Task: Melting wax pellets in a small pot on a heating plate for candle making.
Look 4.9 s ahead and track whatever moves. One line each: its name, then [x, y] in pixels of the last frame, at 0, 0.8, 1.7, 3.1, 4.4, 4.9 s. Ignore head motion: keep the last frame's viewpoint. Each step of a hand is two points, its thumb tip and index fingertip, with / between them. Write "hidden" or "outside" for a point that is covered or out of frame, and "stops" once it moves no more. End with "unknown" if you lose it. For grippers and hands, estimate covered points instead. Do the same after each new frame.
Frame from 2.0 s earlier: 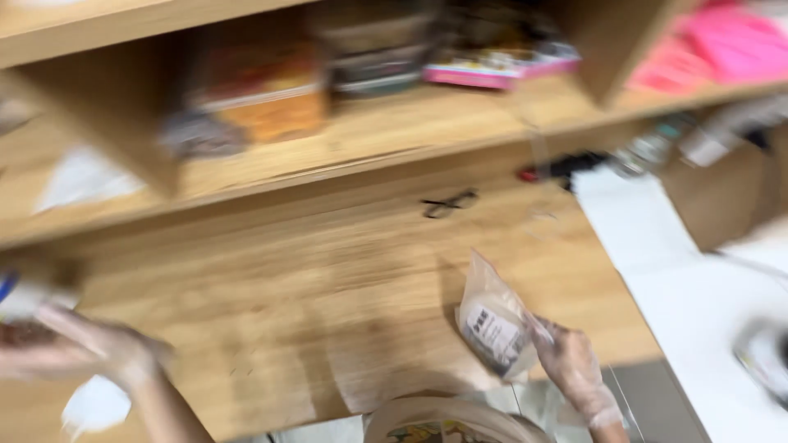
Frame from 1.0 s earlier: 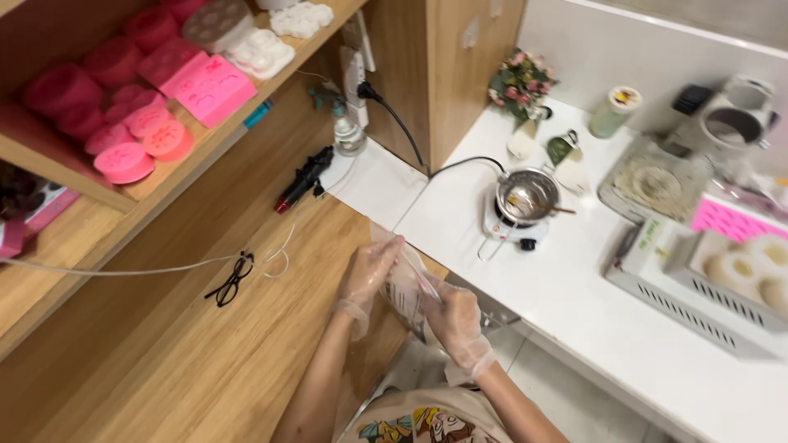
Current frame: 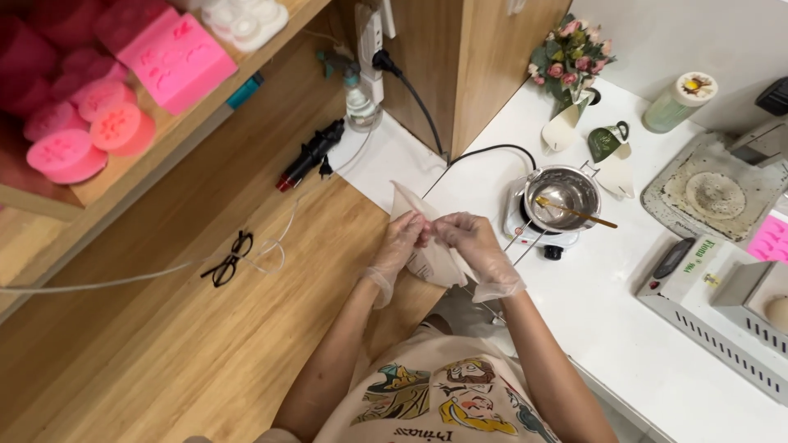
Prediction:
translucent plastic bag of white wax pellets: [428, 249] [434, 256] [439, 245] [444, 252] [446, 245] [447, 244]
left hand: [425, 219]/[430, 229] [442, 232]/[442, 247] [405, 234]/[409, 244] [423, 233]/[419, 249] [421, 234]/[416, 250] [415, 239]/[412, 252]
right hand: [439, 227]/[434, 228] [444, 234]/[440, 247] [489, 216]/[491, 223] [437, 223]/[442, 232] [544, 156]/[547, 170] [423, 250]/[428, 240]

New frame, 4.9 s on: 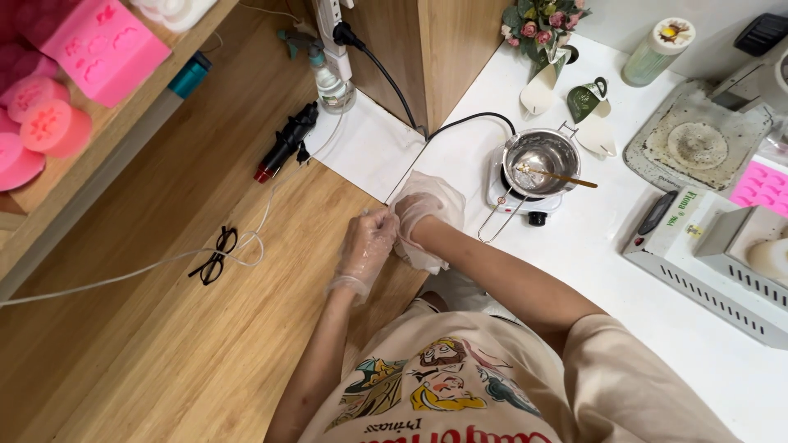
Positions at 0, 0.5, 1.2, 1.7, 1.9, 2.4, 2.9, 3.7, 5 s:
right hand: [409, 228]/[413, 217] [413, 212]/[414, 213] [538, 160]/[533, 155] [538, 155]/[536, 153] [529, 152]/[534, 147] [405, 223]/[413, 222] [414, 215]/[410, 212] [546, 160]/[530, 154] [549, 161]/[537, 153]

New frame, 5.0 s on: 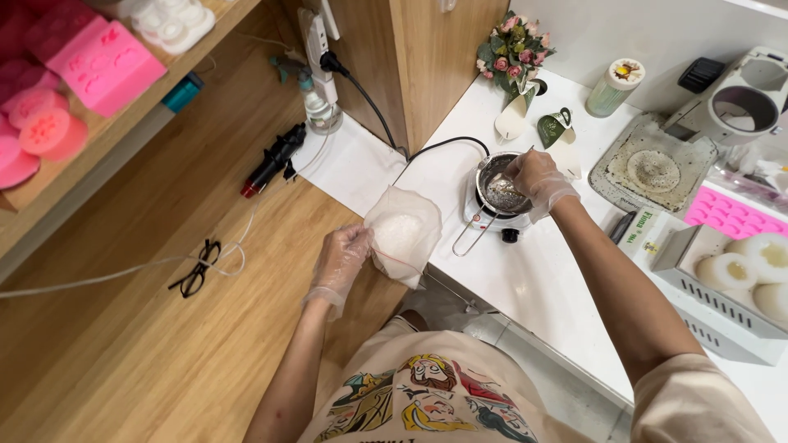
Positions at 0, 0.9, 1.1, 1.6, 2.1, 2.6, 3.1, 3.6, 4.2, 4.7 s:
translucent plastic bag of white wax pellets: [403, 235] [399, 231] [394, 237] [410, 230] [422, 217] [442, 199] [434, 191] [431, 191] [409, 195] [412, 200]
left hand: [370, 230]/[371, 246] [375, 227]/[372, 248] [377, 227]/[375, 245] [395, 226]/[392, 239] [397, 211]/[394, 230] [411, 185]/[407, 202] [404, 177]/[397, 191] [400, 177]/[390, 192] [391, 178]/[378, 194] [383, 197]/[379, 210]
right hand: [518, 183]/[507, 176] [463, 166]/[458, 162] [409, 225]/[396, 222] [396, 235]/[395, 235] [518, 161]/[514, 155] [530, 167]/[530, 161] [526, 172]/[524, 170] [532, 160]/[521, 161] [420, 191]/[410, 184] [409, 204]/[407, 207]

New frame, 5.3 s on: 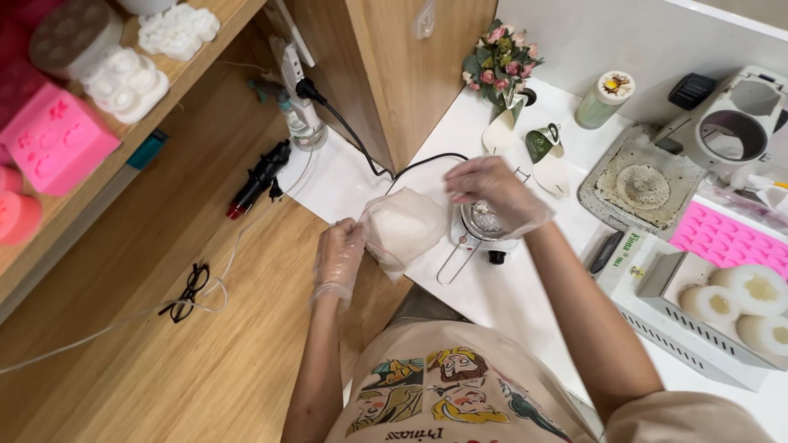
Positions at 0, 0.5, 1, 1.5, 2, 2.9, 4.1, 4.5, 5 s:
translucent plastic bag of white wax pellets: [403, 230] [405, 228] [404, 227] [399, 226] [384, 224] [383, 236] [405, 226] [404, 227] [399, 225]
left hand: [362, 225]/[358, 241] [361, 226]/[355, 246] [365, 225]/[355, 243] [365, 225]/[357, 236] [362, 228]/[355, 237] [359, 223]/[352, 236] [365, 221]/[353, 240] [364, 224]/[353, 240] [383, 241]/[373, 252]
right hand: [453, 187]/[449, 184] [500, 207]/[488, 196] [494, 197]/[498, 193] [488, 178]/[492, 183] [372, 238]/[383, 230] [392, 224]/[391, 220] [502, 189]/[496, 185] [499, 193]/[505, 191] [492, 202]/[490, 196]

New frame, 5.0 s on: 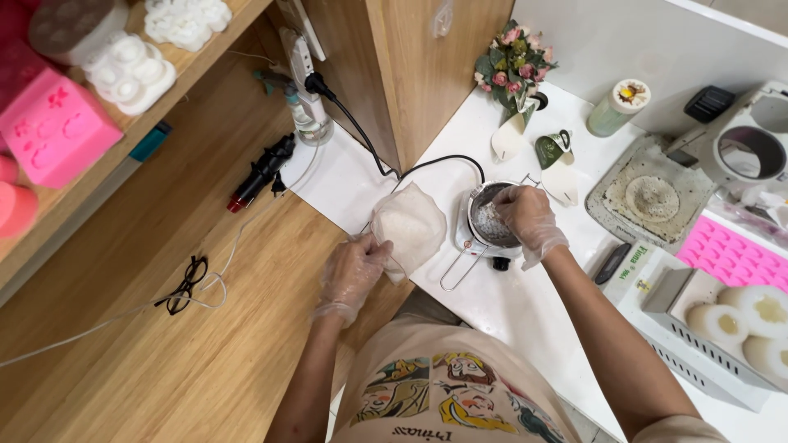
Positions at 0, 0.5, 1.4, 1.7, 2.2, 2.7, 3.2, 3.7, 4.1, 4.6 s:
left hand: [389, 243]/[378, 254] [388, 257]/[378, 266] [356, 277]/[343, 295] [369, 251]/[356, 267] [375, 242]/[361, 260] [361, 251]/[349, 269] [341, 266]/[325, 289] [362, 249]/[347, 268] [363, 252]/[347, 270] [358, 255]/[342, 274]
right hand: [499, 207]/[497, 201] [498, 200]/[496, 197] [392, 231]/[391, 230] [479, 197]/[480, 193] [518, 201]/[517, 197] [425, 216]/[420, 215] [399, 231]/[400, 232] [481, 191]/[480, 187] [516, 201]/[508, 197] [510, 199]/[505, 191]

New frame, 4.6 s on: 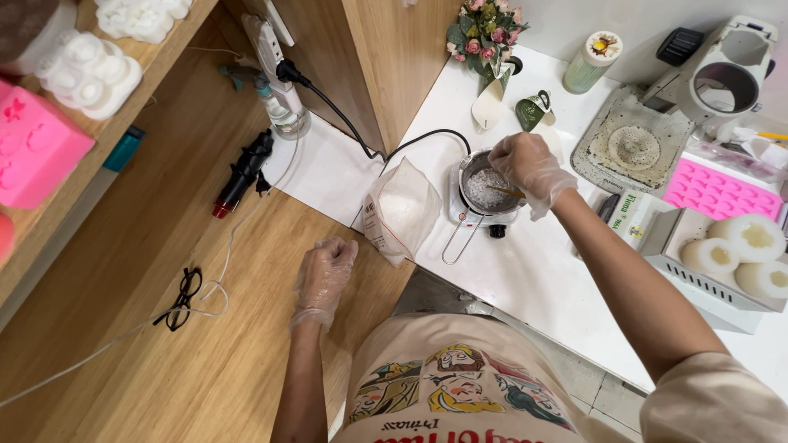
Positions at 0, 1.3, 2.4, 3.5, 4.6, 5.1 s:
left hand: [355, 244]/[342, 265] [349, 250]/[339, 269] [356, 246]/[344, 269] [323, 285]/[316, 303] [323, 265]/[317, 285] [286, 323]/[285, 344]
right hand: [498, 168]/[491, 161] [389, 213]/[385, 211] [492, 179]/[470, 175] [414, 202]/[409, 197] [402, 211]/[389, 203] [378, 220]/[381, 216]

